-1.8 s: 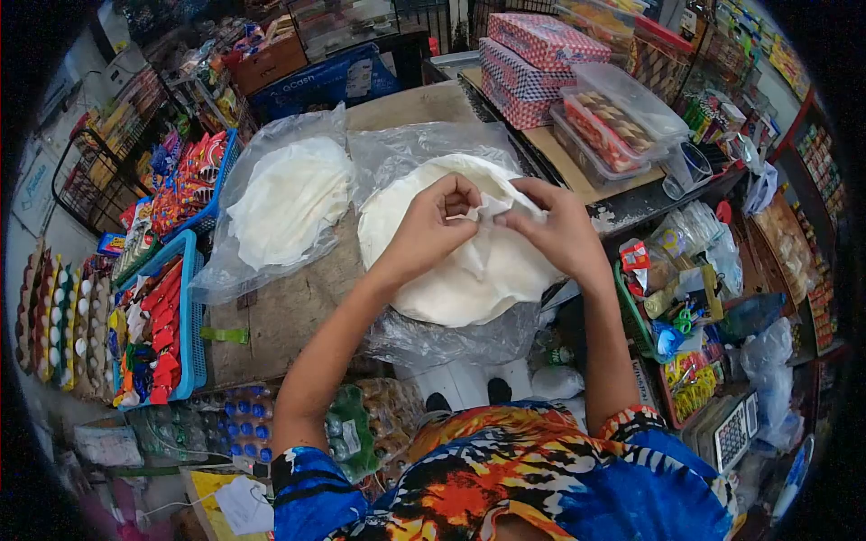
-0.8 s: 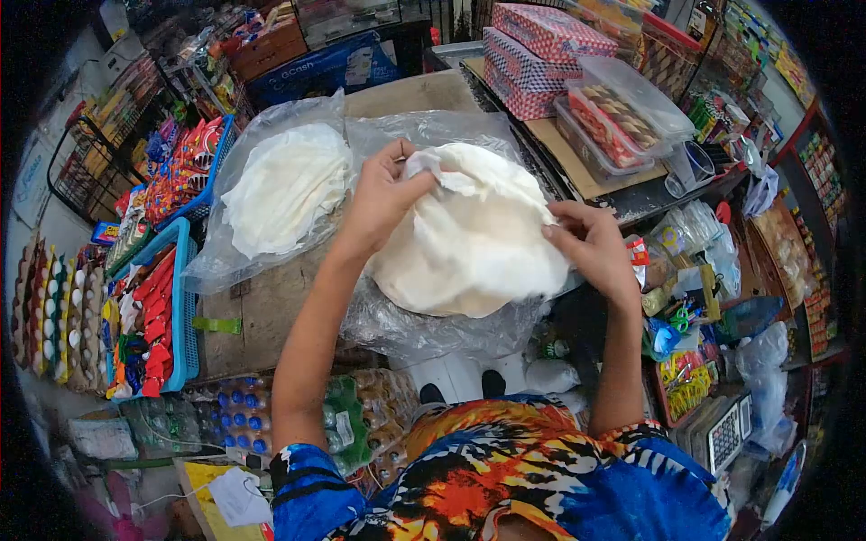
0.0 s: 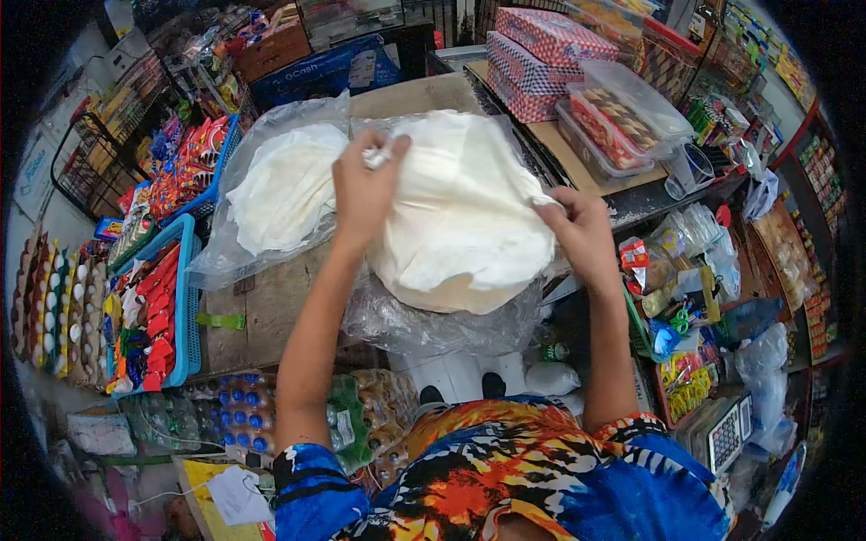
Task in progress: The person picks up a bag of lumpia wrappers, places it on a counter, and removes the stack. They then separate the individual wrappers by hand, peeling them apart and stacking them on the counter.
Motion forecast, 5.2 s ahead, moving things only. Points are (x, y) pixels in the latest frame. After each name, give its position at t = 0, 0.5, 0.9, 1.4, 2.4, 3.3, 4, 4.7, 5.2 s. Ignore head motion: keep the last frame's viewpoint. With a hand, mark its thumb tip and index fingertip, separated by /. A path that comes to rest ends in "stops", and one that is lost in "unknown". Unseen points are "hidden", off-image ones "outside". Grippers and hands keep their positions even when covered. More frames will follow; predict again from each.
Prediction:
thin white lumpia wrapper: (453, 206) (467, 229) (461, 239) (420, 225) (320, 343) (264, 241) (289, 188) stops
thin white lumpia wrapper: hidden hidden hidden (505, 222) (450, 233) (451, 241) (450, 250) (463, 263) hidden
left hand: (416, 149)/(404, 156) (444, 164)/(450, 154) (471, 187)/(461, 161) (331, 169)/(329, 164) (273, 397)/(283, 368) (206, 198)/(200, 144) (389, 182)/(383, 151) (464, 209)/(463, 190) (547, 312)/(547, 298)
right hand: (538, 209)/(533, 204) (516, 211)/(528, 189) (493, 175)/(492, 172) (555, 162)/(544, 175) (483, 132)/(458, 134) (484, 174)/(491, 157) (499, 191)/(485, 174) (529, 254)/(535, 206) (570, 292)/(572, 240)

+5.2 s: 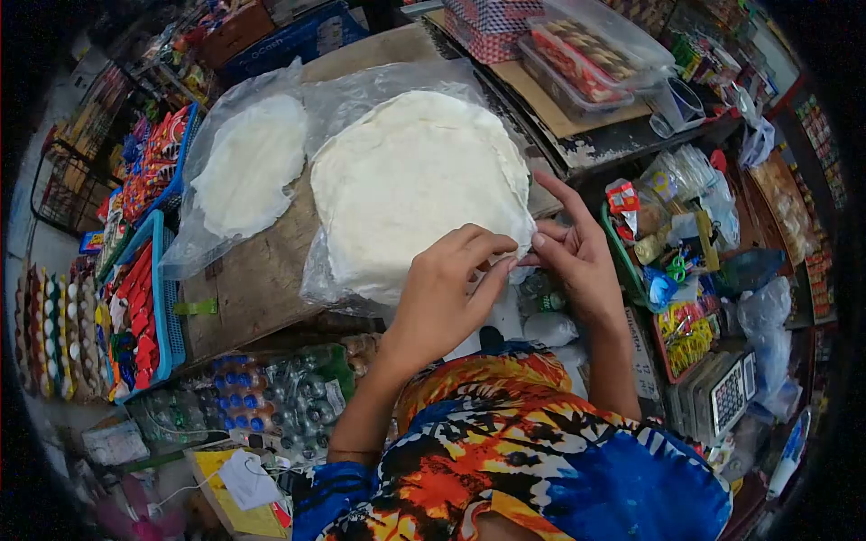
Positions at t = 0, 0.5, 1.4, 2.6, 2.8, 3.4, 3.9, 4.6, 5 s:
thin white lumpia wrapper: (422, 192) (424, 193) (423, 198) (429, 201) (427, 196) (421, 193) (417, 195) (404, 212) (413, 221)
left hand: (508, 263)/(508, 246) (507, 250)/(501, 242) (500, 254)/(492, 245) (447, 227)/(446, 213) (460, 236)/(468, 219) (459, 240)/(481, 204) (462, 241)/(469, 207) (340, 189)/(324, 184) (460, 191)/(444, 163)
right hand: (536, 238)/(537, 180) (524, 241)/(531, 181) (528, 251)/(526, 232) (531, 232)/(539, 253) (516, 235)/(522, 238) (504, 218)/(508, 205) (510, 214)/(513, 195) (485, 177)/(492, 173) (463, 175)/(465, 172)

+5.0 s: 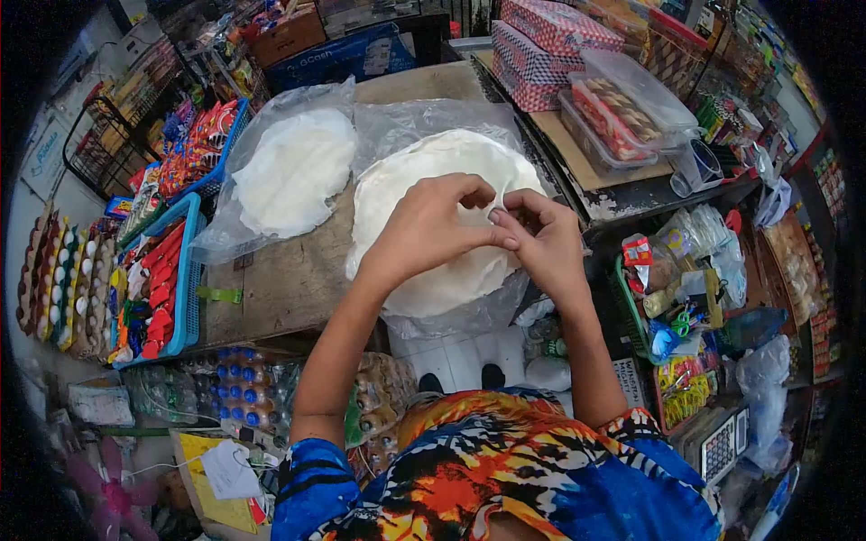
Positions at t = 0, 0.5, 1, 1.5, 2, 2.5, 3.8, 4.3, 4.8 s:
thin white lumpia wrapper: (449, 250) (455, 233) (471, 259) (459, 261) (475, 256) (467, 255) (456, 250) (460, 274) (430, 245)
left hand: (495, 230)/(484, 202) (448, 198)/(438, 200) (482, 219)/(479, 197) (425, 198)/(415, 199) (482, 205)/(478, 188) (423, 196)/(416, 190) (401, 191)/(402, 185) (469, 237)/(427, 189) (361, 208)/(347, 214)
right hand: (498, 215)/(501, 213) (524, 227)/(525, 227) (502, 212)/(508, 202) (533, 220)/(529, 214) (500, 195)/(502, 186) (536, 201)/(535, 197) (507, 196)/(501, 187) (491, 216)/(468, 204) (540, 163)/(535, 167)

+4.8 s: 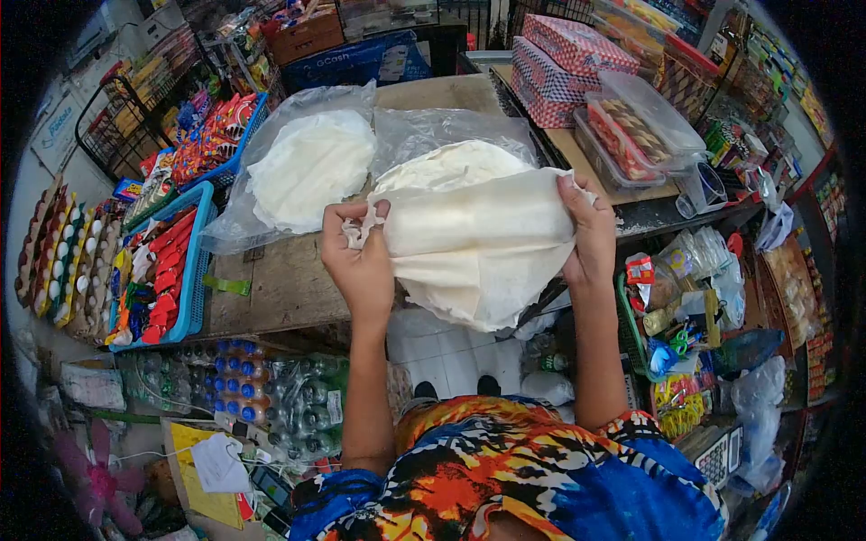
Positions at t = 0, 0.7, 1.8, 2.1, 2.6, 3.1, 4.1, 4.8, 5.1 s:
thin white lumpia wrapper: (447, 250) (461, 277) (305, 171) (309, 156) (307, 177) hidden hidden hidden hidden
thin white lumpia wrapper: (521, 237) (496, 277) (610, 219) (587, 207) (311, 116) (311, 168) stops
left hand: (384, 208)/(371, 213) (462, 228)/(436, 201) (283, 118)/(272, 113) (276, 104)/(264, 106) (260, 172)/(252, 160) (256, 145)/(252, 149) (498, 274)/(500, 269) (534, 279)/(537, 265) (537, 282)/(538, 269)
right hand: (558, 177)/(552, 181) (481, 233)/(482, 214) (649, 180)/(628, 162) (630, 163)/(595, 145) (309, 52)/(293, 66) (433, 132)/(425, 128) (556, 265)/(546, 276) (557, 273)/(547, 272) (556, 279)/(548, 279)

